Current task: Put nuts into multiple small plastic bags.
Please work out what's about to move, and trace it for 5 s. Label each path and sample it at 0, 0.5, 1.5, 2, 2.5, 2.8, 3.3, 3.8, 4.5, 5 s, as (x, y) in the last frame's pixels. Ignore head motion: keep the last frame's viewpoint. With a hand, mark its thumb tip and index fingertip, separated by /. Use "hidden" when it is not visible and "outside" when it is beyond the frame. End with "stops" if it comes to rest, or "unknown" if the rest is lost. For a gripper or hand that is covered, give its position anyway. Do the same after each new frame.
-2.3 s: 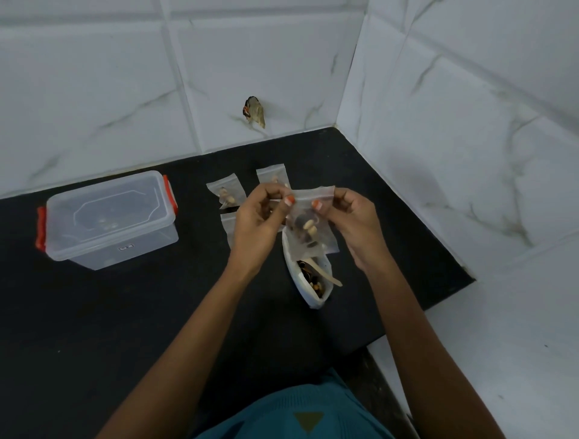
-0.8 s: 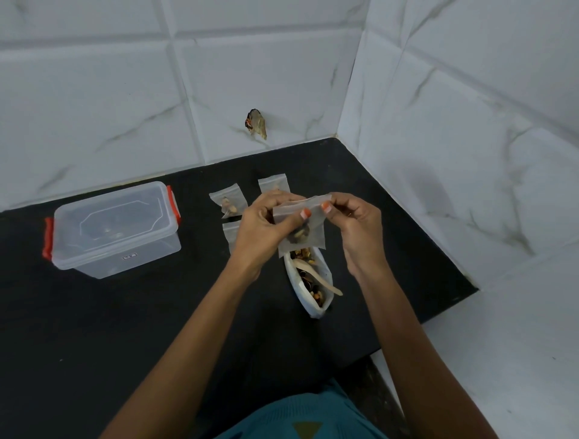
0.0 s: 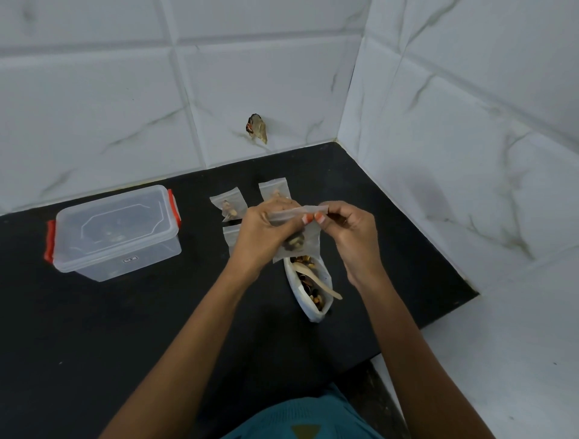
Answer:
small zip bag of nuts: (298, 234) (296, 229) (309, 238) (307, 236) (307, 241) (299, 238) (304, 235) (303, 226) (329, 196) (320, 185)
left hand: (307, 216)/(308, 209) (297, 209)/(300, 205) (298, 213)/(302, 206) (291, 210)/(301, 207) (308, 220)/(310, 209) (297, 214)/(302, 210) (295, 212)/(303, 210) (296, 202)/(302, 200) (329, 200)/(323, 176) (317, 188)/(306, 178)
right hand: (313, 215)/(309, 208) (314, 213)/(310, 206) (311, 219)/(305, 213) (310, 218)/(307, 210) (314, 219)/(311, 212) (314, 219)/(309, 209) (324, 218)/(319, 212) (317, 214)/(315, 203) (336, 186)/(336, 177) (328, 176)/(327, 173)

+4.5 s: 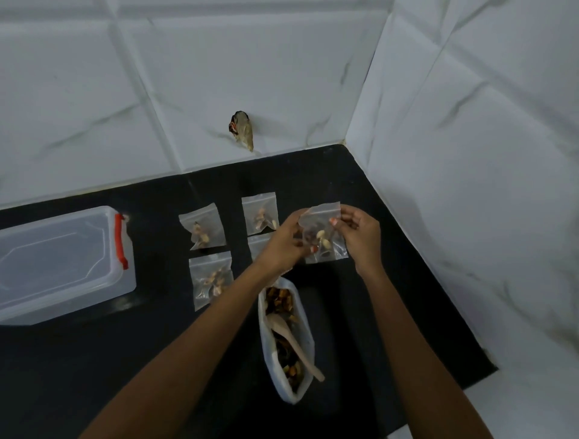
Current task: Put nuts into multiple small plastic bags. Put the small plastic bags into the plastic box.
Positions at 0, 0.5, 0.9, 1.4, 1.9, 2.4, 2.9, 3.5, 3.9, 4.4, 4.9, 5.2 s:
small zip bag of nuts: (323, 234) (317, 205) (311, 202) stops
clear plastic box with red latches: (59, 276) (59, 276) (59, 276) (59, 276) (59, 276) (59, 276) (61, 272) (21, 350) (22, 435) outside outside outside
clear plastic box lid: (47, 262) (47, 262) (47, 262) (47, 262) (47, 262) (47, 262) (50, 257) (19, 335) (32, 415) (36, 432) (31, 437) (31, 437)
left hand: (321, 244)/(316, 209) (311, 211)/(300, 196) (304, 210)/(299, 197) (280, 221)/(277, 202) (141, 281)/(105, 245) outside outside outside outside outside (110, 407)/(88, 346) (112, 407)/(91, 347)
right hand: (333, 221)/(334, 207) (328, 195)/(327, 189) (321, 194)/(319, 190) (308, 212)/(306, 204) (177, 281)/(194, 245) (73, 277)/(83, 232) (92, 240)/(105, 219) (94, 308)/(100, 280) (113, 390)/(120, 356) (113, 400)/(149, 353) (132, 379)/(148, 345) (156, 381)/(163, 355)

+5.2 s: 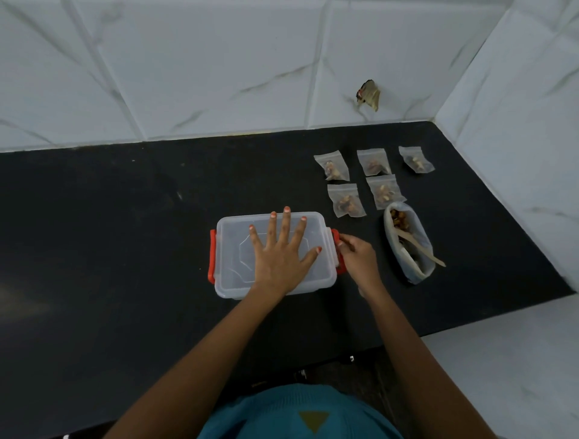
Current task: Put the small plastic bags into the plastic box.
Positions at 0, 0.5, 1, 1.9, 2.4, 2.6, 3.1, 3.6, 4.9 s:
clear plastic box lid: (274, 254) (274, 254) (274, 254) (280, 254) (282, 254) (282, 252) (283, 252) (284, 252) (262, 195)
left hand: (318, 248)/(303, 210) (217, 242)/(202, 224) (201, 256)/(215, 255) (200, 215)/(245, 223) (207, 217)/(239, 235) (206, 217)/(239, 234) (224, 229)/(223, 222) (233, 253)/(211, 228) (229, 189)/(216, 175)
right hand: (339, 241)/(335, 232) (228, 251)/(238, 214) (226, 253)/(238, 216) (229, 220)/(232, 219) (232, 217)/(232, 214) (232, 213)/(233, 211) (303, 217)/(302, 189) (328, 242)/(334, 220) (296, 183)/(301, 178)

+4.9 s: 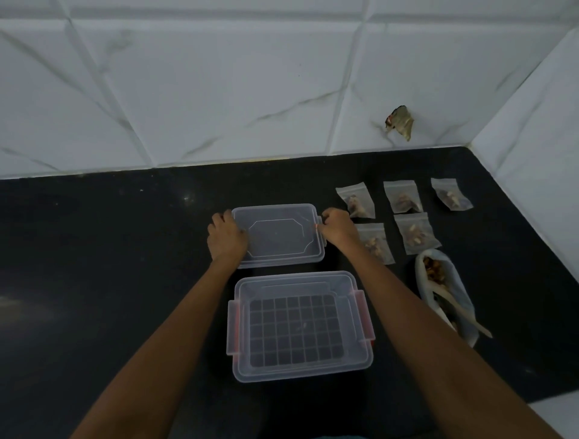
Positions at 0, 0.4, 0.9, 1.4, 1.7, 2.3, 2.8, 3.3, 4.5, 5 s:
small zip bag of nuts: (375, 243) (375, 243) (380, 245) (377, 242) (386, 237) (307, 289) (283, 322) (281, 324) (271, 322) (271, 322)
small zip bag of nuts: (416, 233) (416, 233) (417, 233) (417, 231) (430, 221) (367, 276) (315, 318) (312, 322) (322, 326) (322, 326)
left hand: (242, 229)/(228, 212) (311, 219)/(300, 202) (379, 239)/(346, 223) (384, 239)/(353, 233) (389, 235)/(370, 227) (306, 287)/(294, 272) (277, 311)/(265, 286) (275, 324)/(265, 297) (344, 238)/(336, 232) (360, 198)/(341, 208)
right hand: (316, 223)/(322, 216) (357, 220)/(358, 212) (418, 228)/(423, 215) (415, 233)/(420, 231) (427, 221)/(429, 215) (368, 281)/(371, 260) (321, 301)/(321, 311) (327, 309)/(328, 310) (373, 246)/(369, 232) (411, 194)/(419, 195)

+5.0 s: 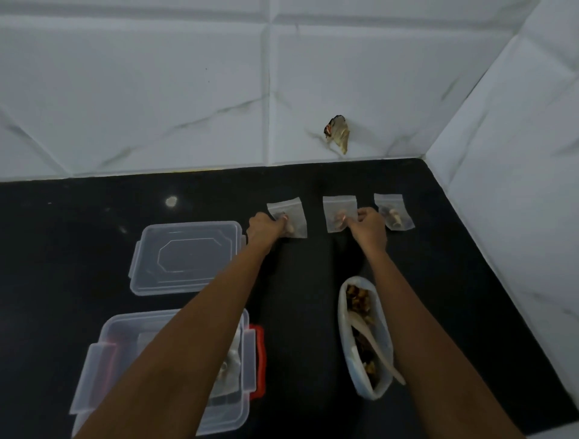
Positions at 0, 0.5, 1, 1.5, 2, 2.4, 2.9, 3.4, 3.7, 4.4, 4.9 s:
small zip bag of nuts: (289, 218) (292, 217) (286, 227) (209, 309) (153, 360) (166, 360) (172, 355) (155, 363) stops
small zip bag of nuts: (340, 214) (338, 212) (332, 218) (261, 297) (200, 369) (199, 361) (197, 362) (201, 380) stops
left hand: (287, 216)/(272, 224) (296, 220)/(282, 216) (287, 233)/(278, 224) (205, 320)/(202, 305) (144, 363)/(134, 340) (147, 362)/(138, 327) (167, 365)/(164, 327) (192, 343)/(190, 308) (257, 332)/(234, 280) (269, 318)/(251, 287) (268, 318)/(252, 284)
right hand: (342, 212)/(354, 213) (337, 215)/(343, 216) (330, 224)/(336, 218) (261, 309)/(266, 294) (199, 368)/(208, 352) (208, 362)/(219, 361) (202, 366)/(204, 336) (208, 353)/(211, 325) (294, 321)/(292, 305) (393, 212)/(403, 212) (385, 209)/(397, 208)

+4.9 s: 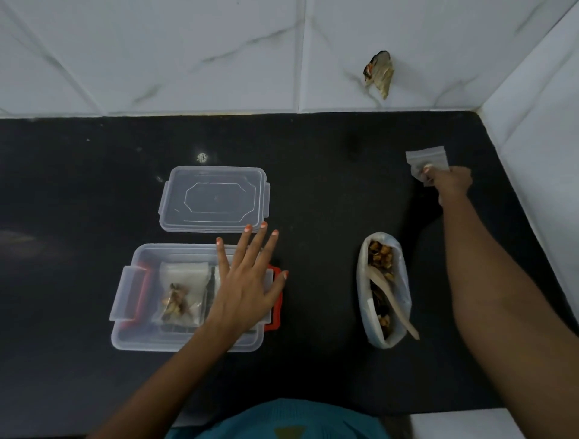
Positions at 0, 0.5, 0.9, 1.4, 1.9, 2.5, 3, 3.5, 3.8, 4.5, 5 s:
small zip bag of nuts: (427, 166) (415, 170) (346, 200) (241, 263) (200, 294) (212, 297) (208, 298) (208, 298) (208, 298) (208, 298) hidden
clear plastic box lid: (214, 199) (214, 199) (214, 199) (214, 199) (214, 199) (214, 199) (214, 199) (215, 200) (216, 200) (190, 224) (196, 293)
left hand: (286, 262)/(272, 229) (287, 269)/(272, 225) (290, 270)/(276, 223) (209, 271)/(225, 267) (192, 294)/(188, 275) (192, 291)/(194, 274) (181, 238)/(183, 235) (182, 208)/(166, 182) (162, 205)/(166, 188) (115, 233)/(105, 197) (124, 308)/(118, 272)
right hand: (423, 167)/(437, 167) (411, 170)/(417, 173) (342, 206)/(347, 204) (232, 279)/(243, 268) (221, 294)/(230, 269) (223, 298)/(231, 297) (217, 252)/(214, 255) (244, 204)/(263, 193) (250, 204)/(264, 196) (247, 225)/(262, 205) (253, 296)/(269, 272)

